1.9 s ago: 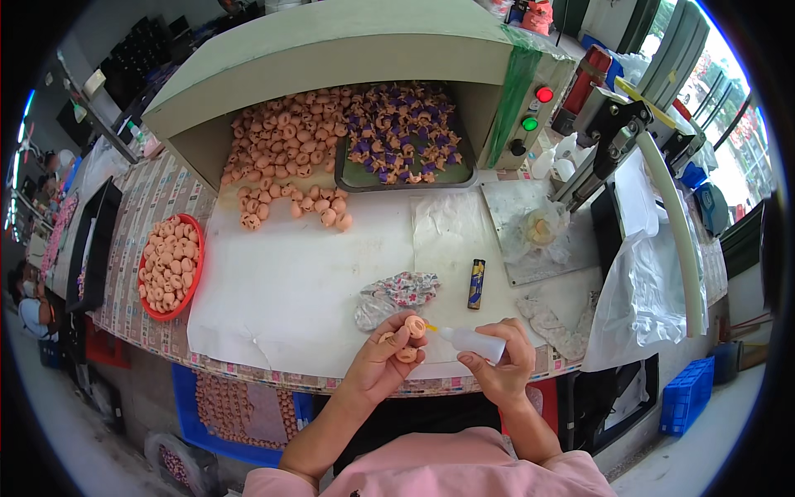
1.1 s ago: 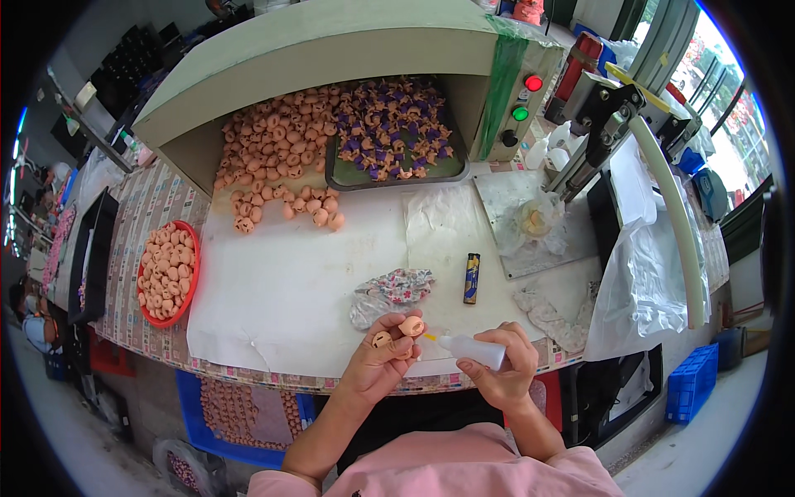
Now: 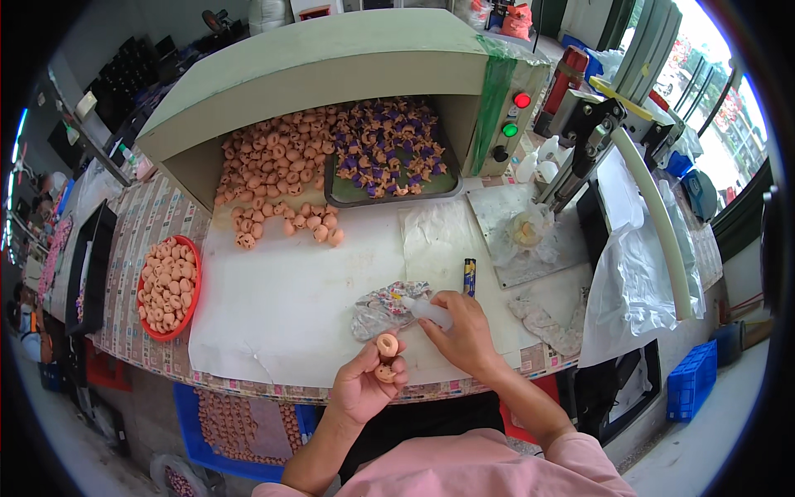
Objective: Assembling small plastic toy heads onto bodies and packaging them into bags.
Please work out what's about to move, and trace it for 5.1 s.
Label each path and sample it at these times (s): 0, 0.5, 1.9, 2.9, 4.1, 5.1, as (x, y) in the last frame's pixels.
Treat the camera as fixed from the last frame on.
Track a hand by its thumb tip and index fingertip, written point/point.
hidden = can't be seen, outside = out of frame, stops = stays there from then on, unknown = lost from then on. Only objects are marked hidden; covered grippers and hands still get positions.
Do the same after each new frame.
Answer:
peach plastic toy head: (388, 344) (363, 358) (415, 363) (418, 350) (554, 236) hidden
peach plastic toy head: (385, 372) (365, 387) hidden hidden hidden hidden
purple and peach toy body: hidden hidden (432, 362) (417, 333) (548, 228) hidden
left hand: (371, 350)/(388, 333) (345, 363)/(365, 347) (407, 368)/(412, 347) (405, 350)/(420, 332) (557, 236)/(549, 226) (525, 246)/(517, 238)
right hand: (427, 321)/(439, 303) (389, 174)/(380, 163) (439, 367)/(433, 354) (675, 120)/(670, 100) (666, 269)/(670, 256) (693, 295)/(687, 258)

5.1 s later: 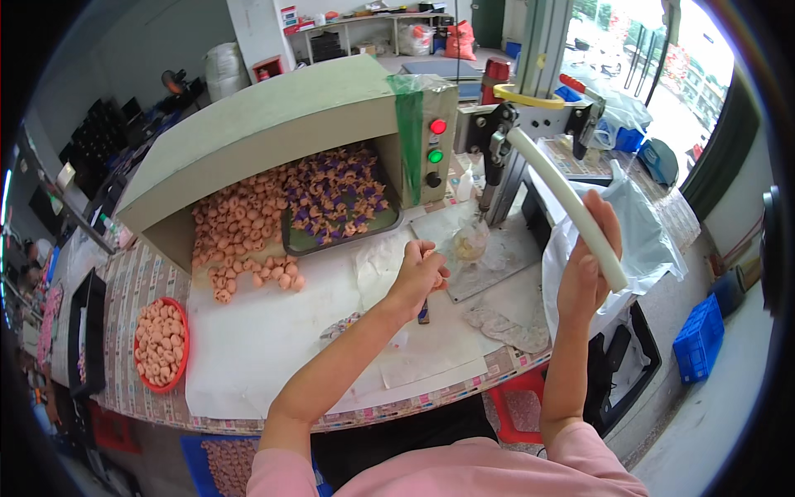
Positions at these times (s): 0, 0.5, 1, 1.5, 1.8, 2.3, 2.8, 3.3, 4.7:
white glue bottle with yellow nozzle: (397, 337) (383, 336) (436, 348) (425, 362) (424, 362) (433, 365) (431, 365) (387, 341) (388, 335)
peach plastic toy head: hidden (328, 344) (334, 357) (343, 359) (347, 358) (348, 355) (351, 355) (324, 366) (335, 354)
peach plastic toy head: hidden (323, 366) hidden hidden hidden (336, 368) (340, 367) (325, 380) hidden
left hand: (442, 257)/(437, 252) (320, 345)/(324, 322) (323, 361)/(334, 344) (329, 359)/(346, 347) (332, 358)/(349, 348) (340, 362)/(347, 345) (344, 362)/(349, 345) (304, 363)/(327, 356) (325, 357)/(338, 343)
right hand: (587, 260)/(576, 225) (375, 344)/(373, 323) (384, 356)/(395, 337) (378, 366)/(389, 347) (381, 365)/(390, 347) (391, 364)/(401, 348) (393, 363)/(404, 347) (369, 343)/(373, 323) (353, 346)/(344, 337)

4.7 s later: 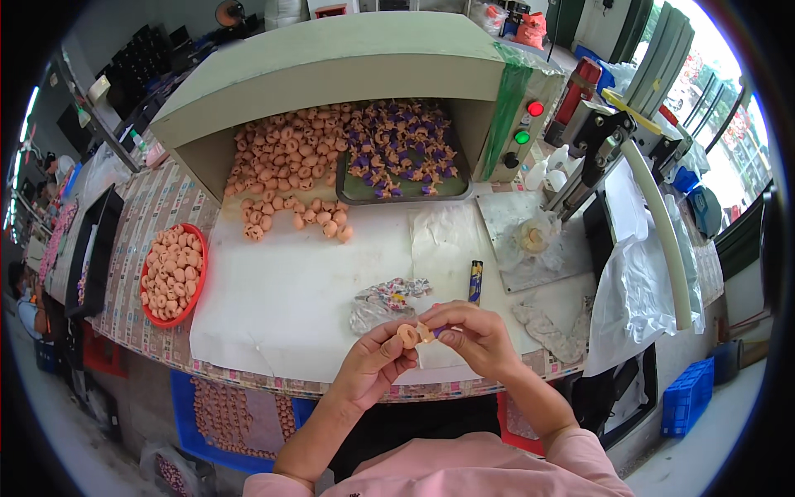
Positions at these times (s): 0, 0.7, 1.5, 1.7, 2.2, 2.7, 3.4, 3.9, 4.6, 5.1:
white glue bottle with yellow nozzle: (425, 306) (425, 306) (425, 306) (425, 306) (425, 306) (425, 306) hidden hidden hidden (451, 322)
cream press lever handle: (667, 227) (667, 227) (667, 227) (701, 121) (596, 73) (596, 73) (596, 73) (622, 35) (667, 229) (667, 229)
peach plastic toy head: hidden hidden hidden hidden (561, 241) (669, 291) hidden hidden hidden hidden
peach plastic toy head: (406, 335) (433, 360) (424, 355) (438, 352) (429, 334) (516, 260) (562, 243) (555, 244) hidden hidden
peach plastic toy head: hidden (409, 360) hidden hidden hidden hidden hidden hidden (487, 286) (393, 338)
purple and peach toy body: hidden hidden hidden hidden (563, 251) (669, 286) hidden hidden hidden hidden
purple and peach toy body: (430, 333) (445, 351) (431, 344) (437, 338) (417, 321) (511, 246) hidden hidden hidden hidden
left hand: (396, 338)/(410, 323) (427, 358)/(435, 348) (419, 356)/(426, 346) (431, 352)/(439, 335) (423, 339)/(427, 319) (518, 263)/(515, 257) (564, 248)/(561, 237) (551, 248)/(549, 234) (490, 293)/(495, 278) (380, 337)/(395, 322)
right hand: (438, 333)/(429, 320) (461, 357)/(447, 351) (577, 268)/(574, 252) (687, 155)/(688, 133) (583, 252)/(587, 238) (662, 284)/(669, 275) (669, 171)/(675, 145) (644, 66)/(646, 49) (512, 324)/(521, 296) (451, 342)/(464, 315)

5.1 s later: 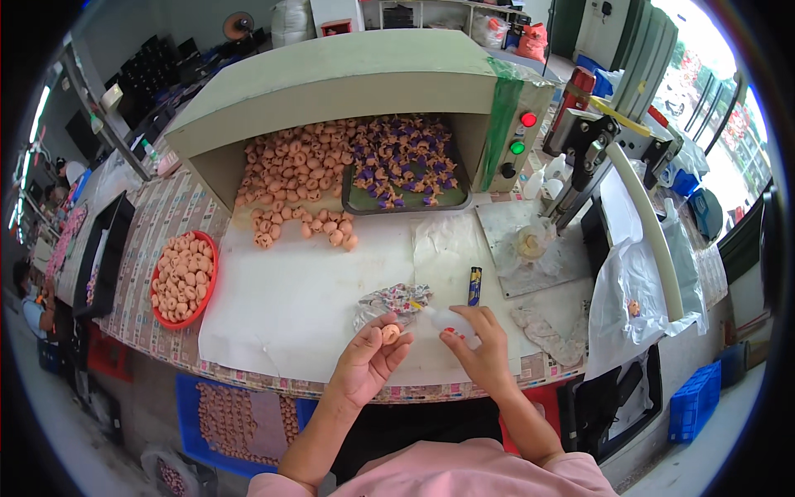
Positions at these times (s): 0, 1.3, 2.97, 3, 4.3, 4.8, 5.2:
white glue bottle with yellow nozzle: (450, 324) (468, 359) (448, 305) stops
floral cloth rag: (389, 303) (389, 303) (384, 302) (385, 301) (390, 312) (389, 313) (388, 339)
peach plastic toy head: (390, 333) (406, 339) (325, 340) (324, 340) (369, 333) (371, 339) (354, 344)
left hand: (377, 331)/(393, 318) (405, 352)/(397, 331) (319, 345)/(321, 331) (317, 344)/(319, 330) (368, 333)/(367, 325) (373, 344)/(366, 332) (354, 352)/(348, 336)
right hand: (445, 338)/(457, 313) (452, 364)/(470, 345) (378, 334)/(365, 324) (371, 333)/(357, 325) (389, 335)/(383, 324) (393, 326)/(392, 319) (384, 319)/(378, 311)

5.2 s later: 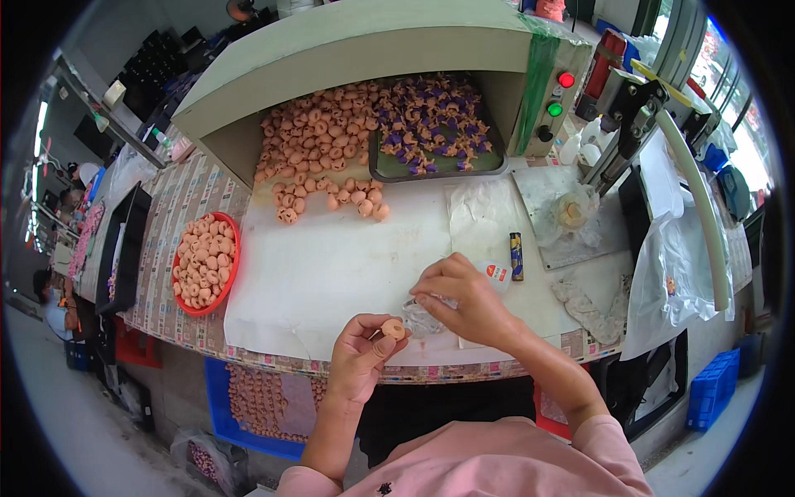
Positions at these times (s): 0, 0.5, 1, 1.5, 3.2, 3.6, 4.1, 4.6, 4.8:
floral cloth rag: (424, 316) (436, 299) stops
peach plastic toy head: hidden hidden hidden hidden (582, 215) (692, 254) hidden hidden hidden
peach plastic toy head: (393, 329) (369, 342) (378, 328) (440, 346) (437, 339) (452, 328) (585, 224) (603, 221) (607, 223)
purple and peach toy body: hidden hidden hidden hidden (586, 211) (697, 249) hidden hidden hidden
purple and peach toy body: hidden hidden (404, 290) (457, 348) (436, 327) (450, 313) (581, 210) hidden hidden
left hand: (393, 339)/(385, 320) (362, 349)/(362, 331) (371, 333)/(379, 315) (435, 351)/(440, 336) (437, 343)/(433, 316) (452, 333)/(449, 308) (591, 227)/(581, 225) (598, 226)/(598, 213) (598, 228)/(602, 212)
right hand: (426, 301)/(419, 292) (425, 164)/(427, 161) (414, 293)/(404, 278) (467, 356)/(459, 340) (590, 229)/(603, 207) (682, 251)/(690, 239) (685, 292)/(693, 287) (702, 148)/(707, 126) (676, 64)/(682, 50)

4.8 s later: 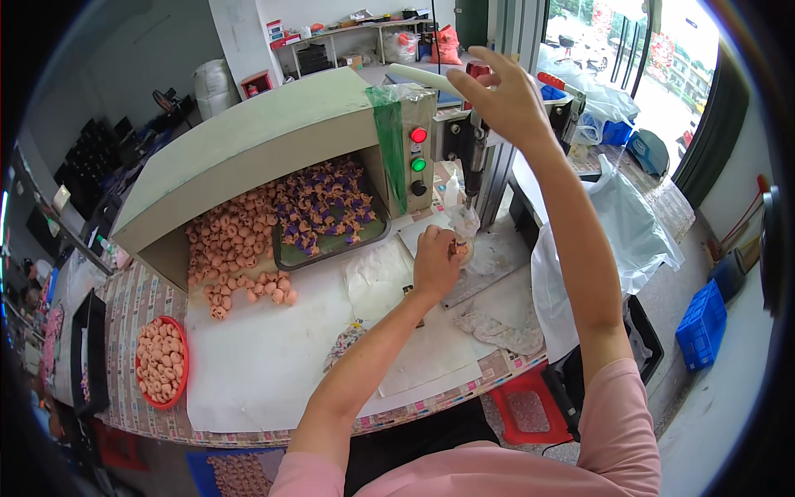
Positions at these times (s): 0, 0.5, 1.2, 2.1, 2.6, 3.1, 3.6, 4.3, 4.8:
white glue bottle with yellow nozzle: hidden hidden (387, 328) (406, 339) (418, 362) (412, 367) (414, 365) (421, 378) (425, 377)
cream press lever handle: (425, 78) (544, 185) (543, 194) stops
peach plastic toy head: (462, 250) (444, 254) hidden hidden hidden hidden hidden hidden hidden
handful of peach toy heads: hidden hidden (262, 287) (279, 350) (325, 375) (331, 373) (332, 373) stops
left hand: (457, 257)/(454, 242) (435, 267)/(433, 241) (286, 298)/(275, 285) (271, 338)/(277, 324) (319, 373)/(327, 354) (321, 368)/(335, 356) (321, 368)/(337, 358) (336, 377)/(332, 357) (340, 380)/(334, 358)
right hand: (456, 81)/(471, 59) (582, 229)/(559, 209) (395, 341)/(387, 334) (371, 353)/(382, 328) (369, 375)/(381, 350) (365, 378)/(376, 352) (371, 375)/(381, 351) (379, 383)/(390, 360) (385, 382)/(396, 359)

